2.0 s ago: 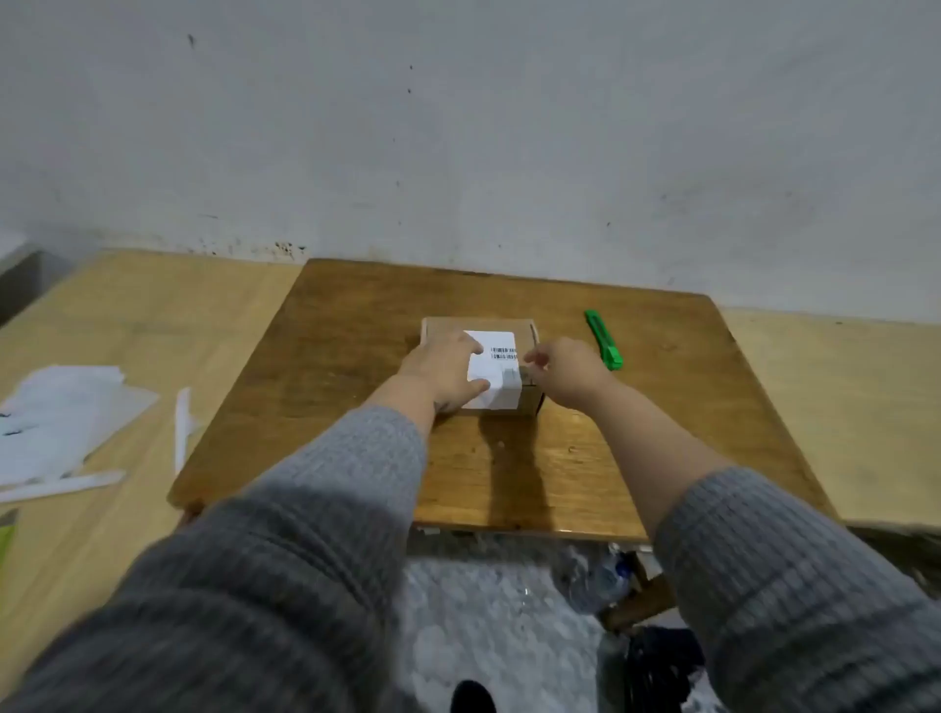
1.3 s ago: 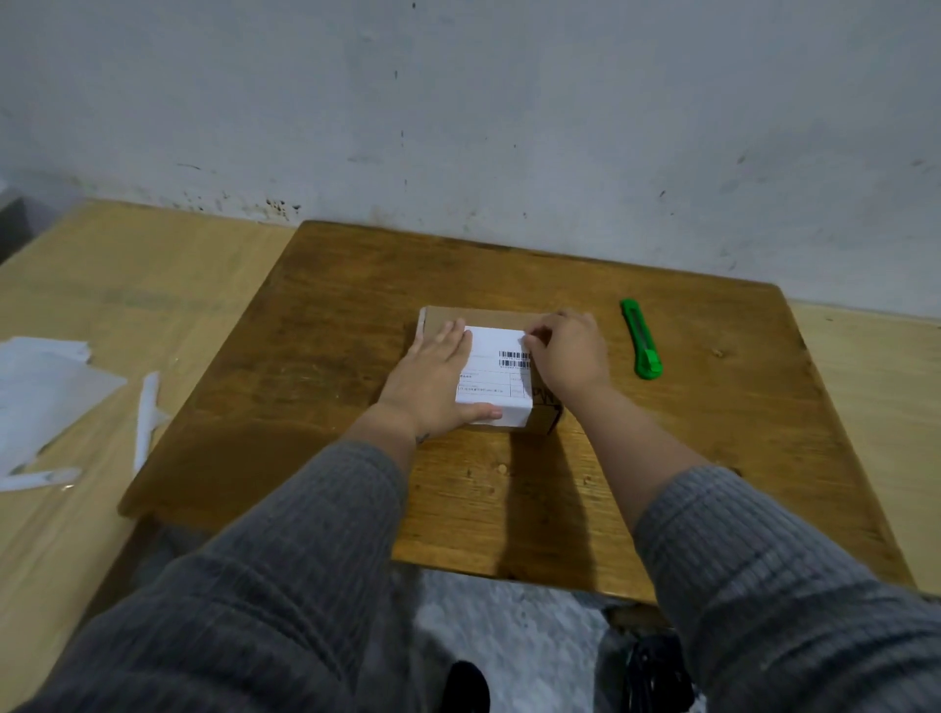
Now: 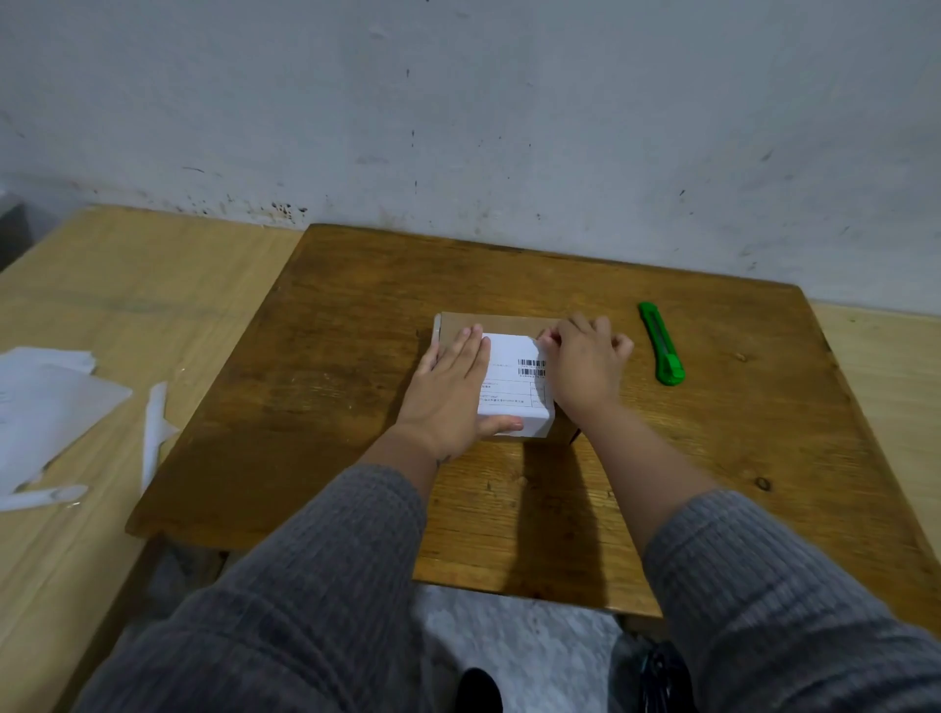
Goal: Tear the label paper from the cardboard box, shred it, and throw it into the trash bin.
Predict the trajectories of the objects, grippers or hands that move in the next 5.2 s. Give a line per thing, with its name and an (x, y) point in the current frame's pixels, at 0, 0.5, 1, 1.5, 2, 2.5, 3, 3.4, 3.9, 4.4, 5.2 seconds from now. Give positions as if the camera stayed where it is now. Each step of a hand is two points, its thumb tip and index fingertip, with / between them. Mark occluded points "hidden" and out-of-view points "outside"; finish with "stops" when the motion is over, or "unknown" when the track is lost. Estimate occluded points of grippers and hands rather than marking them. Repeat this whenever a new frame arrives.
white shipping label: (516, 382) (514, 382) (517, 383) (502, 383) (501, 385) (501, 382) (498, 386) (500, 392) (506, 387) (494, 393) (516, 381)
small brown cardboard box: (506, 373) (506, 375) (506, 374) (506, 376) (506, 376) (506, 375) (504, 376) (506, 379) (509, 377) (500, 379) (521, 350)
left hand: (523, 412)/(484, 326) (523, 413)/(484, 326) (522, 413)/(484, 326) (500, 428)/(461, 317) (500, 427)/(460, 319) (501, 426)/(459, 318) (500, 425)/(460, 320) (500, 424)/(460, 322) (500, 427)/(462, 320) (479, 417)/(457, 341) (493, 386)/(474, 314)
right hand: (550, 331)/(547, 338) (545, 334)/(543, 339) (545, 333)/(542, 317) (521, 337)/(511, 335) (525, 343)/(517, 337) (527, 352)/(520, 334) (506, 348)/(511, 344) (516, 351)/(517, 351) (540, 328)/(536, 306) (493, 351)/(488, 327) (538, 350)/(535, 351)

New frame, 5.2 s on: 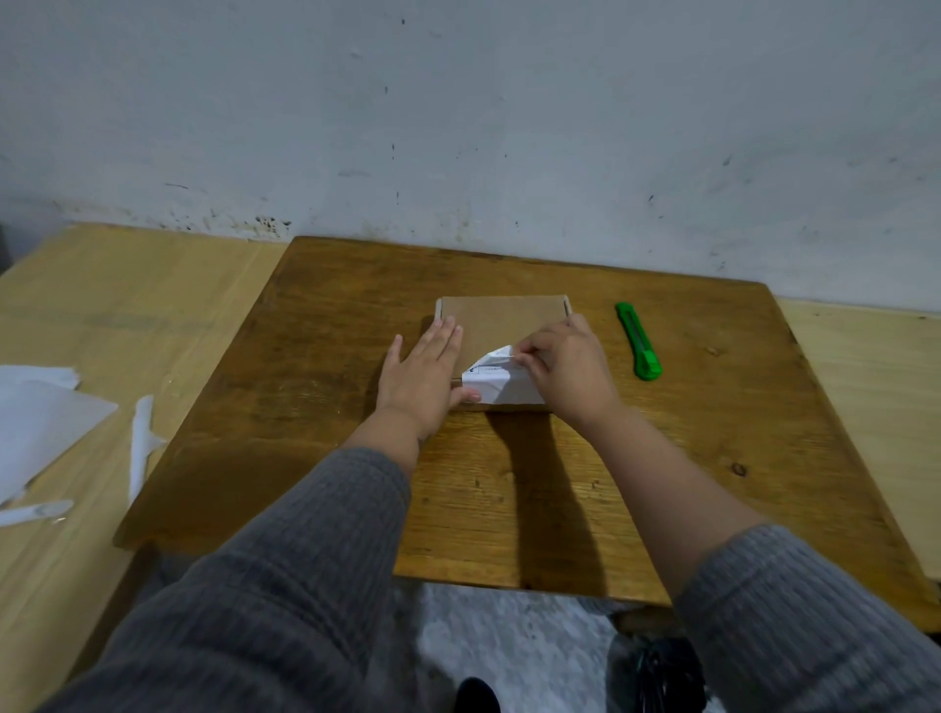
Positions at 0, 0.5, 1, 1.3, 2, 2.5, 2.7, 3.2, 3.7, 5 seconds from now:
white shipping label: (500, 378) (502, 373) (496, 383) (502, 386) (512, 394) (514, 386) (518, 386) (525, 394) (574, 377) (694, 606)
left hand: (478, 385)/(458, 317) (480, 398)/(473, 327) (472, 390)/(471, 328) (471, 387)/(472, 326) (477, 383)/(474, 324) (481, 371)/(498, 334) (483, 368)/(499, 333) (481, 366)/(497, 332) (485, 369)/(499, 329) (656, 568)/(687, 551)
right hand: (520, 348)/(517, 349) (514, 364)/(509, 336) (493, 347)/(485, 343) (511, 358)/(505, 356) (528, 380)/(522, 373) (521, 392)/(520, 388) (517, 399)/(520, 392) (531, 395)/(531, 389) (607, 362)/(603, 358) (732, 567)/(749, 565)

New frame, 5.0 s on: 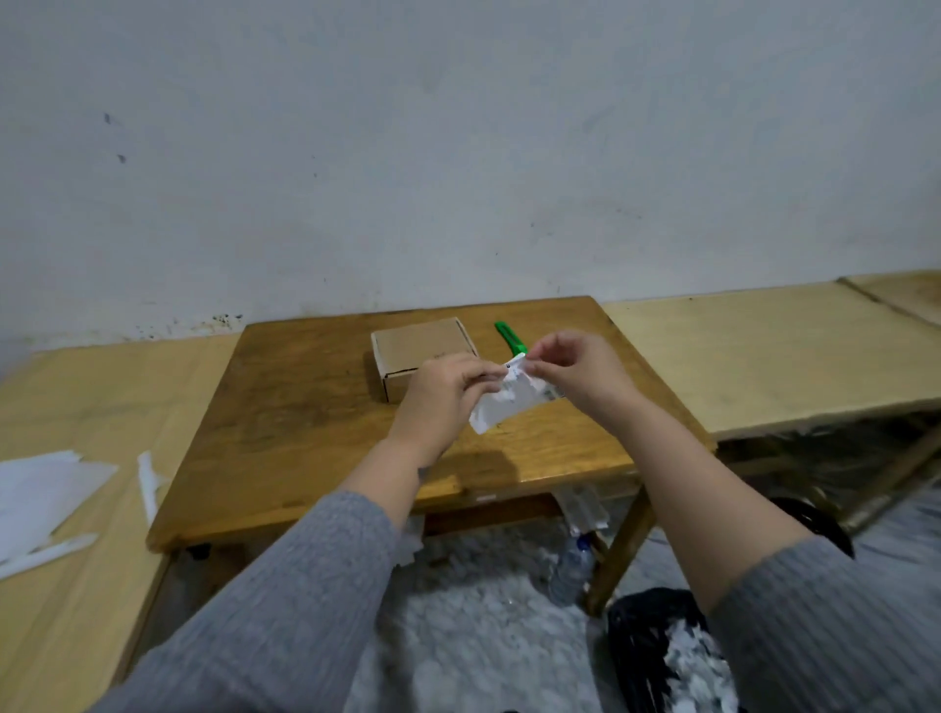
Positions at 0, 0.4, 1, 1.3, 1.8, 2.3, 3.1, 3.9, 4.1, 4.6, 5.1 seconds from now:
white shipping label: (513, 393) (599, 385) (745, 408) (762, 412) (761, 399) (751, 393) (757, 386) (789, 375) (787, 373) (794, 393) (809, 451)
left hand: (494, 383)/(504, 370) (586, 366)/(597, 355) (754, 395)/(738, 372) (762, 391)/(757, 390) (761, 378)/(753, 369) (746, 367)/(753, 378) (712, 357)/(709, 363) (764, 348)/(776, 350) (763, 352)/(776, 356) (782, 380)/(780, 373) (796, 427)/(798, 425)
right hand: (520, 366)/(524, 360) (611, 391)/(599, 350) (761, 380)/(757, 377) (780, 390)/(770, 381) (767, 381)/(764, 379) (758, 375)/(759, 374) (818, 350)/(807, 341) (817, 349)/(813, 327) (801, 354)/(798, 326) (815, 371)/(799, 370) (838, 430)/(829, 393)

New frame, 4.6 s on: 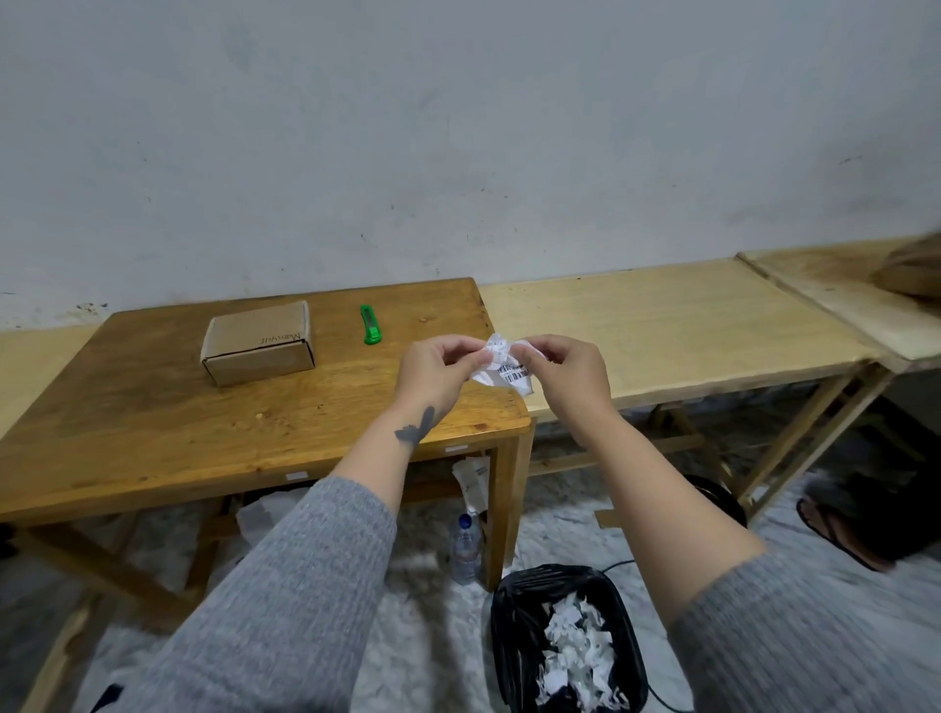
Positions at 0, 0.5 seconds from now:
white shipping label: (503, 366) (553, 423)
left hand: (492, 353)/(493, 346) (542, 400)/(546, 399)
right hand: (515, 343)/(510, 343) (562, 402)/(565, 366)

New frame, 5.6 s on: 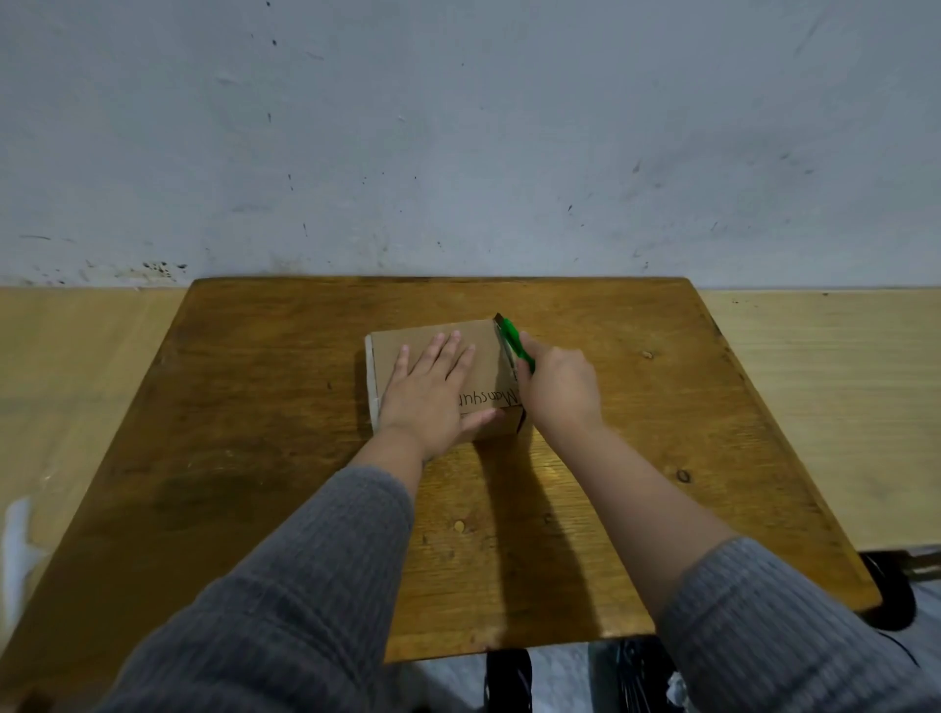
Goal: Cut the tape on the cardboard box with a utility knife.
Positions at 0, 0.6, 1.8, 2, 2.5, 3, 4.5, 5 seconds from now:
small brown cardboard box: (445, 382) (441, 386) (445, 392) (445, 393) (447, 395) (449, 382) (460, 335) (453, 342)
green utility knife: (516, 345) (510, 352) (551, 440) (552, 450) (569, 452) (541, 356) (510, 288) (456, 372)
left hand: (497, 403)/(472, 337) (487, 402)/(470, 335) (502, 402)/(476, 343) (501, 402)/(476, 344) (503, 404)/(476, 343) (495, 418)/(456, 323) (428, 349)/(434, 314) (422, 349)/(434, 317)
right hand: (523, 348)/(525, 325) (514, 377)/(519, 361) (560, 444)/(559, 405) (559, 460)/(562, 420) (575, 472)/(582, 428) (548, 369)/(551, 342) (519, 299)/(516, 282) (496, 377)/(478, 356)

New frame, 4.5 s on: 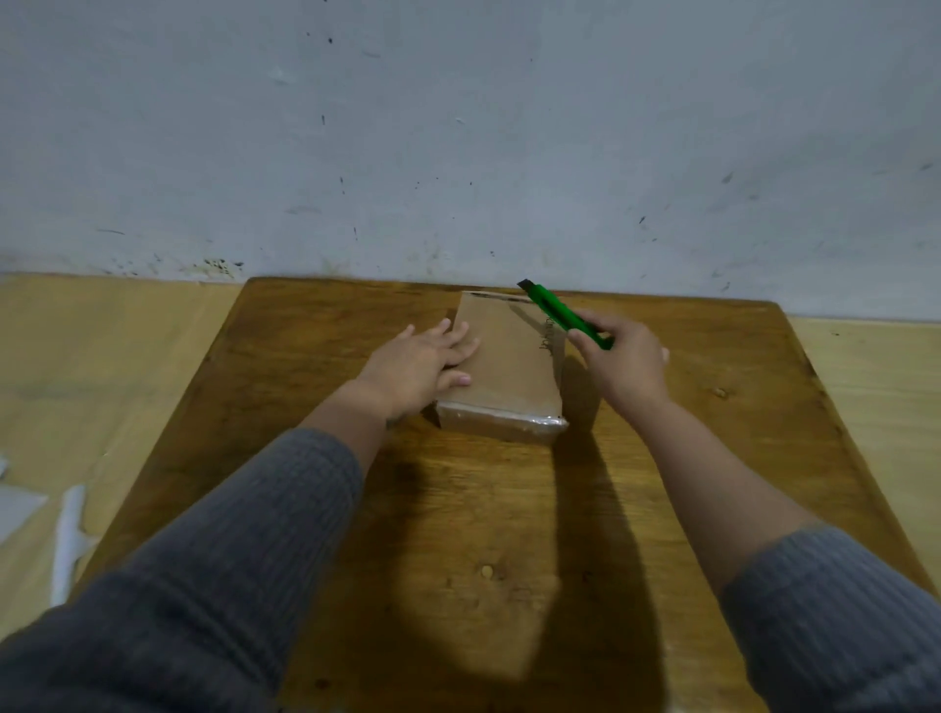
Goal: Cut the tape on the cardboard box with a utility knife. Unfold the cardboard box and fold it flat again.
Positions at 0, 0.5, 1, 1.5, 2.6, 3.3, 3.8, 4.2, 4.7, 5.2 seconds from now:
small brown cardboard box: (504, 365) (501, 365) (503, 366) (504, 367) (507, 368) (507, 366) (507, 364) (500, 377) (495, 424) (495, 424)
green utility knife: (565, 315) (499, 404) (488, 398) (532, 406) (607, 423) (666, 392) (638, 369) (640, 411) stops
left hand: (469, 372)/(478, 333) (463, 372)/(479, 336) (459, 374)/(471, 331) (461, 373)/(474, 333) (498, 381)/(474, 333) (526, 391)/(472, 331) (526, 391)/(472, 331) (520, 406)/(464, 343) (514, 454)/(466, 383) (527, 467)/(466, 383)
right hand: (573, 325)/(572, 306) (540, 413)/(522, 388) (534, 404)/(509, 380) (577, 416)/(551, 387) (653, 435)/(627, 411) (667, 417)/(684, 383) (628, 380)/(631, 359) (557, 376)/(563, 356) (558, 419)/(561, 396) (559, 422)/(563, 392)

